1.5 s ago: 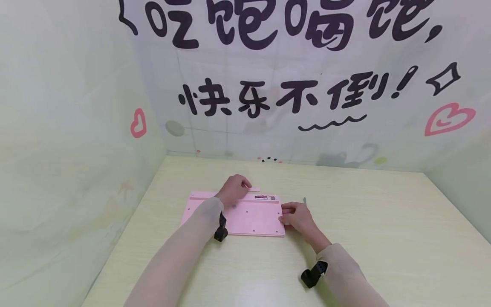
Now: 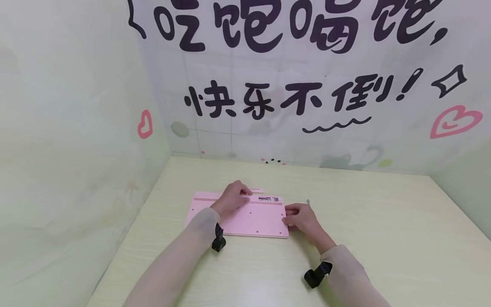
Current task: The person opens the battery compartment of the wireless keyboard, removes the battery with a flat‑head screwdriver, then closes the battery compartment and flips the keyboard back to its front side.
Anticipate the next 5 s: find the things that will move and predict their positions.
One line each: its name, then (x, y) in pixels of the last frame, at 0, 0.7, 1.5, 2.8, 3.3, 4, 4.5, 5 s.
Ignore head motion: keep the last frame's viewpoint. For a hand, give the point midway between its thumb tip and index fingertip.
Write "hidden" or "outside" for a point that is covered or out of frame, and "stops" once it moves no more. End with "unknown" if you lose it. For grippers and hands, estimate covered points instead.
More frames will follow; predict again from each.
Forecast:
orange-handled flat-head screwdriver: (308, 202) (308, 202) (308, 202) (312, 224) (311, 223) (312, 222) (312, 221) (309, 214)
right hand: (285, 216) (293, 205) (311, 204) (312, 219) (311, 221) (312, 222) (311, 220) (308, 214)

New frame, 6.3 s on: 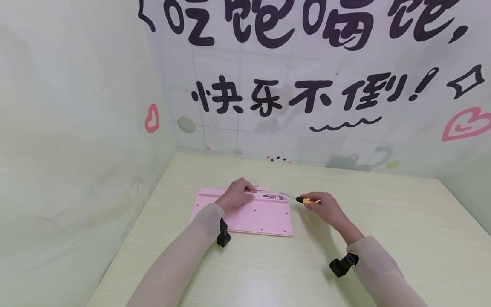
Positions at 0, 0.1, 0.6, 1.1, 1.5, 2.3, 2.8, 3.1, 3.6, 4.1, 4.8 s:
orange-handled flat-head screwdriver: (304, 200) (303, 200) (298, 200) (297, 198) (296, 193) (292, 191) (288, 189) (284, 189) (289, 189) (296, 194) (297, 200)
right hand: (305, 202) (305, 201) (301, 201) (300, 199) (299, 194) (296, 190) (293, 189) (291, 178) (293, 187) (300, 195) (302, 202)

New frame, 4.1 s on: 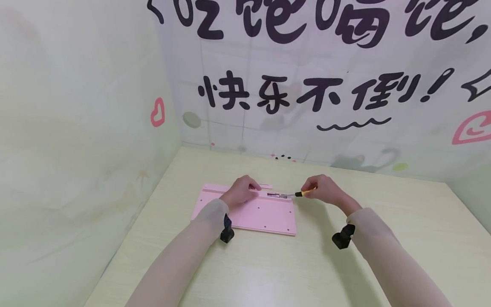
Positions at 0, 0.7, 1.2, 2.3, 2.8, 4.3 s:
orange-handled flat-head screwdriver: (302, 194) (304, 200) (307, 207) (325, 215) (333, 217) (330, 221)
left hand: (260, 193) (261, 194) (263, 193) (278, 199) stops
right hand: (305, 194) (307, 202) (304, 210) (315, 218) (323, 219) (325, 224)

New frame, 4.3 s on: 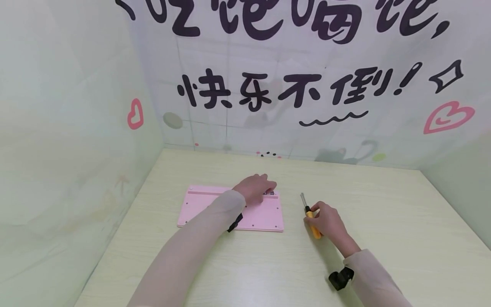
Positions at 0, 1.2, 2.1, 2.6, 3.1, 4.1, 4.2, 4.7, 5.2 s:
orange-handled flat-head screwdriver: (310, 216) (311, 202) stops
right hand: (311, 218) (304, 210) (278, 210) stops

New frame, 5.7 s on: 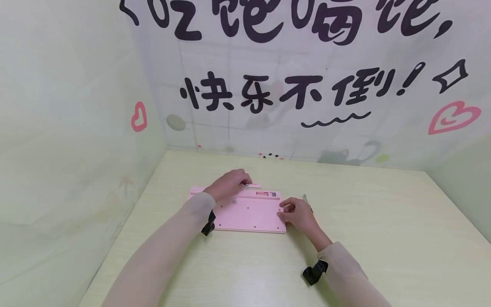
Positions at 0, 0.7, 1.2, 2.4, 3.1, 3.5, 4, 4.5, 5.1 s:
small dark battery: (243, 184) (230, 183) stops
left hand: (249, 185) (233, 185) (234, 185) (234, 186) (232, 191) stops
right hand: (280, 211) (281, 211) (281, 212) (281, 211) (281, 212) (280, 212) (278, 202) (271, 188) (261, 180)

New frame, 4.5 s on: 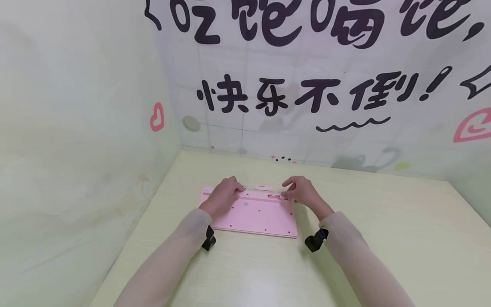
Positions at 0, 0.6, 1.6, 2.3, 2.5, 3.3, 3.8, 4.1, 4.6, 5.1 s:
pink battery compartment cover: (264, 188) (264, 188) (263, 188) (262, 187) (261, 187) (262, 186) (267, 188) (270, 191) (274, 196) (275, 196)
right hand: (283, 191) (274, 182) (266, 188) (265, 189) (266, 189) (268, 187) (274, 189) (276, 192) (280, 196) (280, 197)

